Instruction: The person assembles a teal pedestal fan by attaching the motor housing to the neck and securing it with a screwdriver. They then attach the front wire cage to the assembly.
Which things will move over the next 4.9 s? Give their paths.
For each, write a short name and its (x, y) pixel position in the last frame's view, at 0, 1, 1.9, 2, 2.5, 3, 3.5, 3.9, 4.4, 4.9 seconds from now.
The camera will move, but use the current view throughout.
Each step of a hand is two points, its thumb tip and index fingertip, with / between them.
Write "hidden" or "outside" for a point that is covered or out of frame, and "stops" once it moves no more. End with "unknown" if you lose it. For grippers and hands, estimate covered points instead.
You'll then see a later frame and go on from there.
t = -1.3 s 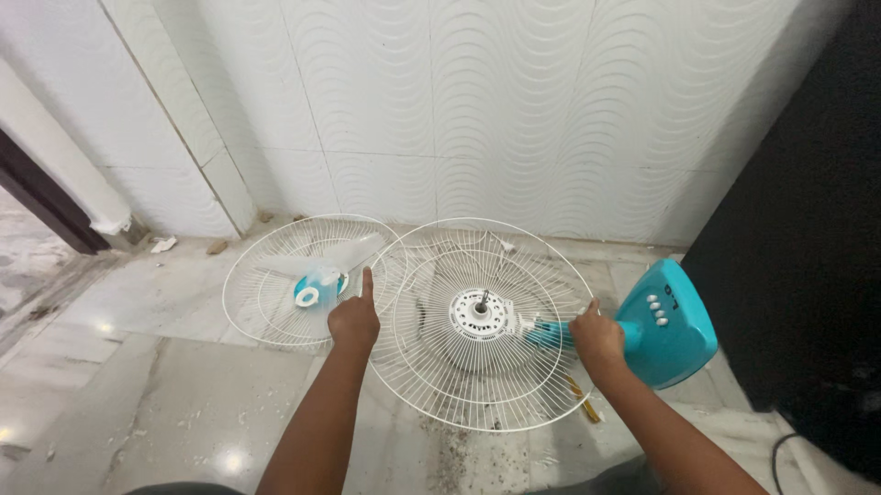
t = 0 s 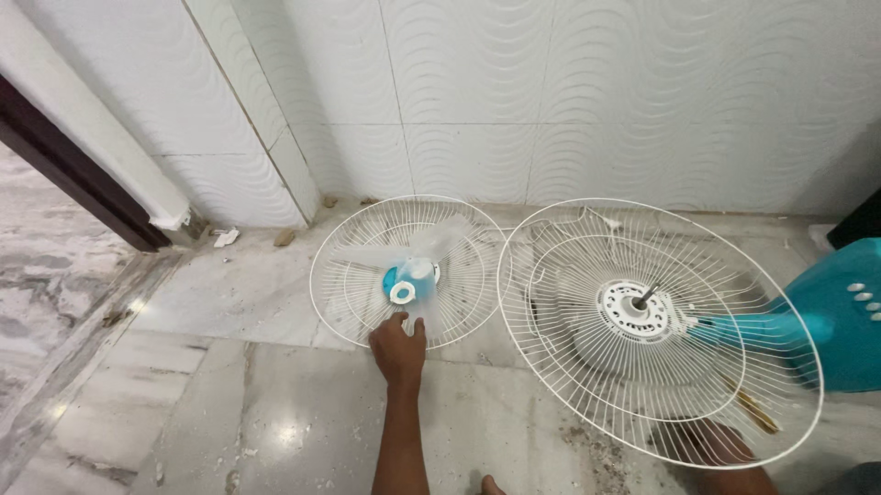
white plastic lock nut: (402, 293) (413, 266) (617, 330) (622, 334) (622, 336) (647, 274) (622, 301) (629, 306) stops
left hand: (421, 321)/(406, 315) (411, 276)/(405, 261) (616, 333)/(611, 309) (622, 335)/(618, 311) (621, 336)/(612, 304) (526, 296)/(506, 275) (526, 295)/(506, 276) (529, 304)/(485, 277) stops
right hand: (681, 438)/(683, 419) (550, 442)/(553, 420) (652, 383)/(656, 350) (648, 382)/(654, 332) (629, 368)/(622, 312) (659, 292)/(628, 265) (634, 313)/(605, 299) (643, 316)/(610, 304) (646, 316)/(614, 308) (654, 323)/(607, 306)

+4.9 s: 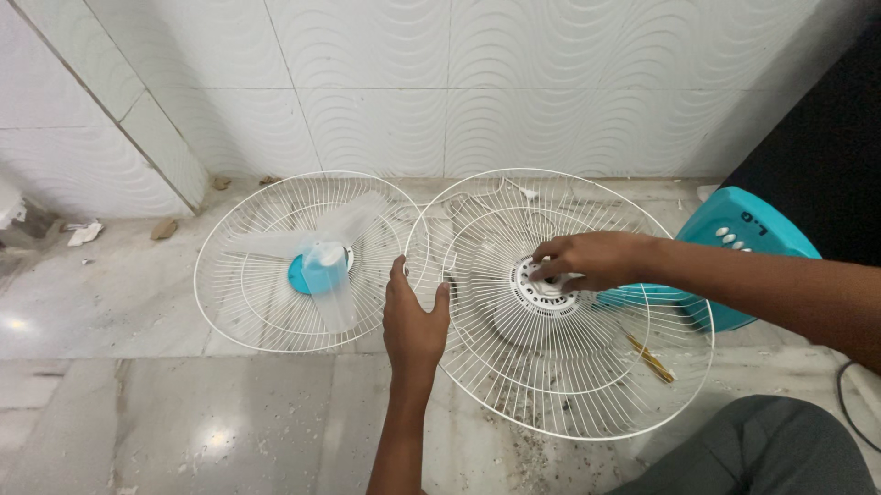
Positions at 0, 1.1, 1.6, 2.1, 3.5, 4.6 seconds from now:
right hand: (569, 297)/(525, 281) (572, 291)/(529, 292) (565, 289)/(535, 281) (568, 291)/(532, 281) (567, 291)/(534, 282) (581, 280)/(555, 250)

